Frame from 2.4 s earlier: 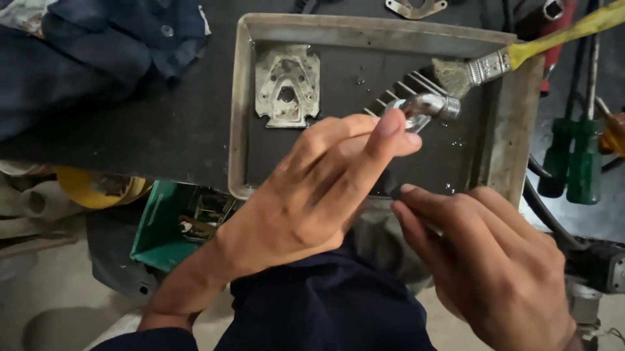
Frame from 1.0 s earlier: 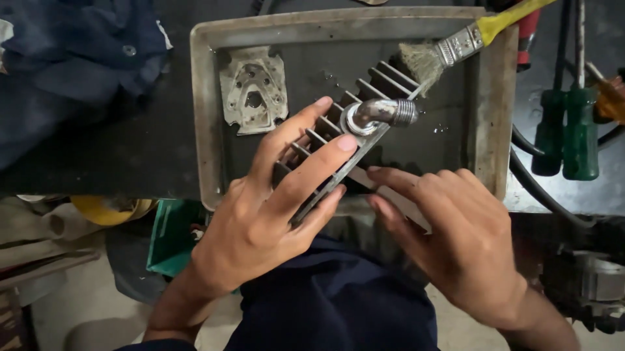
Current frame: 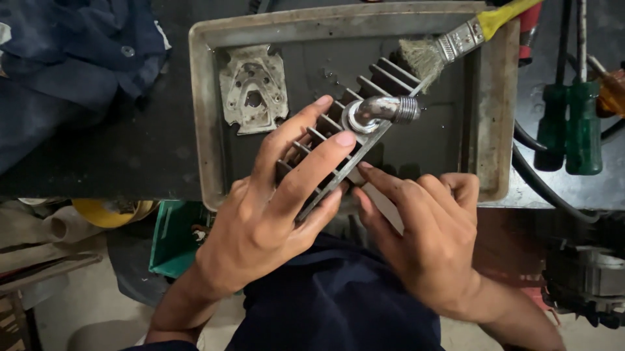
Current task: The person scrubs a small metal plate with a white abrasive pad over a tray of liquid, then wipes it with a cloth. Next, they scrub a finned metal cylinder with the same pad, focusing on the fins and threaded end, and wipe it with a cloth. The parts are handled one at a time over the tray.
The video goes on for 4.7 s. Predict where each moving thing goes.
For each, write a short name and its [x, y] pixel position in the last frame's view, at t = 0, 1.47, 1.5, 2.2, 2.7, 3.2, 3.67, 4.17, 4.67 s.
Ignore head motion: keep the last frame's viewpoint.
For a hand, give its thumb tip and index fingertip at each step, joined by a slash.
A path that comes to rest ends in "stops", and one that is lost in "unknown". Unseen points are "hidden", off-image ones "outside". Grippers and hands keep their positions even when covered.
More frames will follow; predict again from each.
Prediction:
finned metal cylinder head with threaded elbow: [347, 138] [350, 140] [351, 140] [350, 136] [351, 138] [351, 137] [300, 105] [226, 102] [172, 108]
flat whitish abrasive strip: [379, 201] [383, 216] [373, 223] [385, 201] [385, 213] [391, 202] [430, 167] [379, 176] [364, 184]
small black scrubbing brush: [258, 6] [258, 6] [258, 6] [258, 6] [258, 6] [258, 6] [258, 6] [258, 6] outside
left hand: [341, 184]/[345, 142] [334, 184]/[348, 145] [330, 185]/[349, 145] [341, 183]/[348, 141] [339, 187]/[349, 144] [343, 185]/[347, 141] [310, 161]/[236, 84] [253, 151]/[141, 66] [197, 163]/[71, 86]
right hand: [359, 190]/[367, 169] [356, 208]/[358, 181] [350, 216]/[352, 186] [366, 193]/[369, 171] [366, 208]/[366, 184] [374, 201]/[372, 178] [432, 178]/[440, 157] [384, 188]/[377, 144] outside

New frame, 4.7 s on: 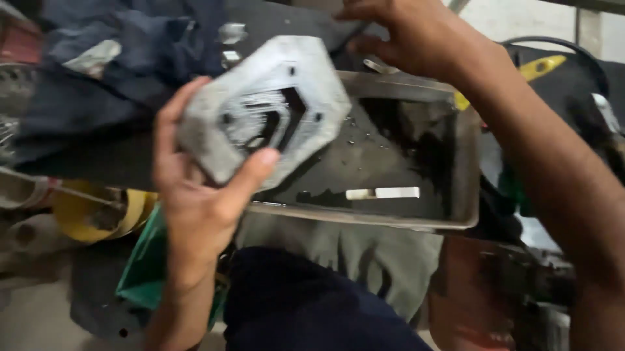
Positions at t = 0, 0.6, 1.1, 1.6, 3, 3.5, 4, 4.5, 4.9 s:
finned metal cylinder head with threaded elbow: [264, 112] [315, 127] [336, 136] [350, 136] [352, 141] [349, 134] [347, 133] stops
small black scrubbing brush: [350, 35] [373, 102] [396, 170] [386, 181] [372, 172] [366, 162] [395, 153] [394, 163] [372, 159]
left hand: [270, 151]/[205, 87] [317, 173]/[305, 112] [342, 199]/[348, 135] [343, 184]/[362, 141] [353, 196]/[363, 146] [351, 191]/[361, 144] [353, 192]/[356, 142] stops
right hand: [345, 54]/[336, 37] [448, 154]/[432, 128] [397, 188]/[393, 167] [362, 189]/[357, 186] [388, 182]/[388, 182] [376, 181]/[373, 164] [406, 176]/[419, 172] [403, 185]/[406, 171] [378, 181]/[375, 170]

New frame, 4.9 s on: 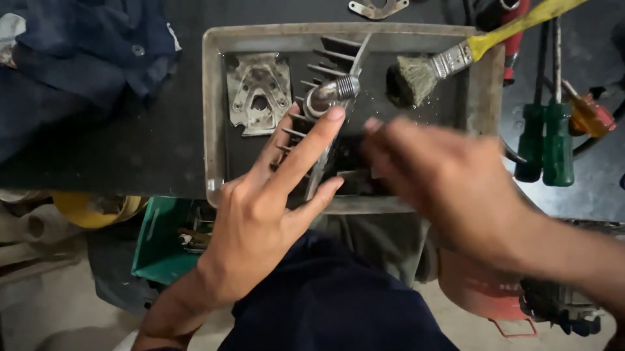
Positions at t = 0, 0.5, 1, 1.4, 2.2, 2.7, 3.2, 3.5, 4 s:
small black scrubbing brush: [359, 144] [382, 165] [357, 168] [356, 167] [346, 165] [348, 152] [353, 148] [340, 158] [363, 145]
left hand: [338, 186]/[334, 129] [340, 184]/[331, 127] [338, 188]/[330, 130] [340, 187]/[331, 128] [344, 209]/[332, 123] [347, 210]/[339, 126] [351, 210]/[341, 129] [344, 212]/[339, 131] [346, 203]/[334, 128]
right hand: [371, 167]/[366, 155] [392, 169]/[391, 156] [364, 175]/[360, 161] [370, 166]/[367, 165] [401, 191]/[364, 159] [354, 162]/[369, 162] [356, 138]/[373, 170] [374, 175]/[362, 174] [359, 161]/[366, 152]

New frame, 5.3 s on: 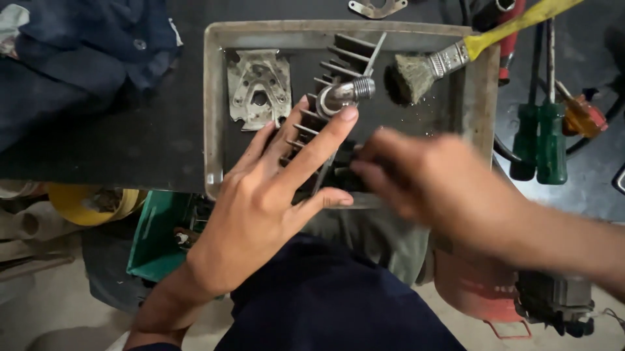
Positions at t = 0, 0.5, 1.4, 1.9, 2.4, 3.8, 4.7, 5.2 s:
small black scrubbing brush: [355, 156] [349, 162] [359, 164] [356, 147] [367, 132] [360, 138] [375, 160] [360, 122]
right hand: [380, 154]/[374, 147] [368, 161]/[372, 163] [373, 162]/[377, 158] [371, 174]/[366, 157] [377, 159]/[378, 140] [368, 167]/[373, 160] [370, 162]/[365, 151] [372, 154]/[368, 140]

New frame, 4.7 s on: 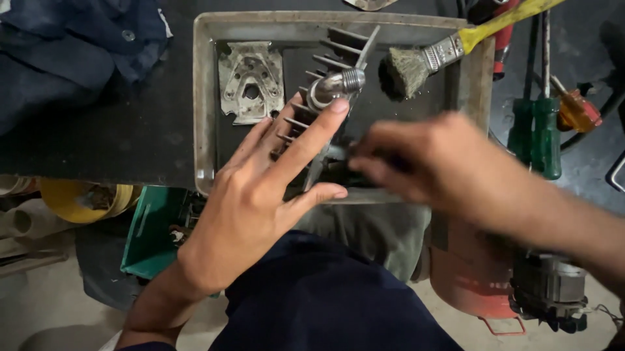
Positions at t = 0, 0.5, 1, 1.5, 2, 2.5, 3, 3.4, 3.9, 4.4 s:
small black scrubbing brush: [371, 156] [356, 117] [380, 142] [362, 121] [352, 124] [358, 127] [389, 110] [362, 88] [370, 71] [367, 75]
left hand: [347, 198]/[333, 110] [346, 199]/[329, 110] [345, 197]/[326, 107] [345, 199]/[329, 108] [343, 198]/[324, 105] [341, 202]/[323, 107] [342, 202]/[322, 108] [345, 194]/[317, 103] [335, 182]/[282, 86] [333, 185]/[285, 88]
right hand: [366, 158]/[361, 147] [368, 150]/[364, 136] [399, 156]/[399, 145] [363, 150]/[372, 151] [365, 139]/[368, 131] [365, 129]/[377, 135] [394, 129]/[398, 109] [403, 98]/[377, 102] [411, 76]/[381, 75] [412, 97]/[380, 91]

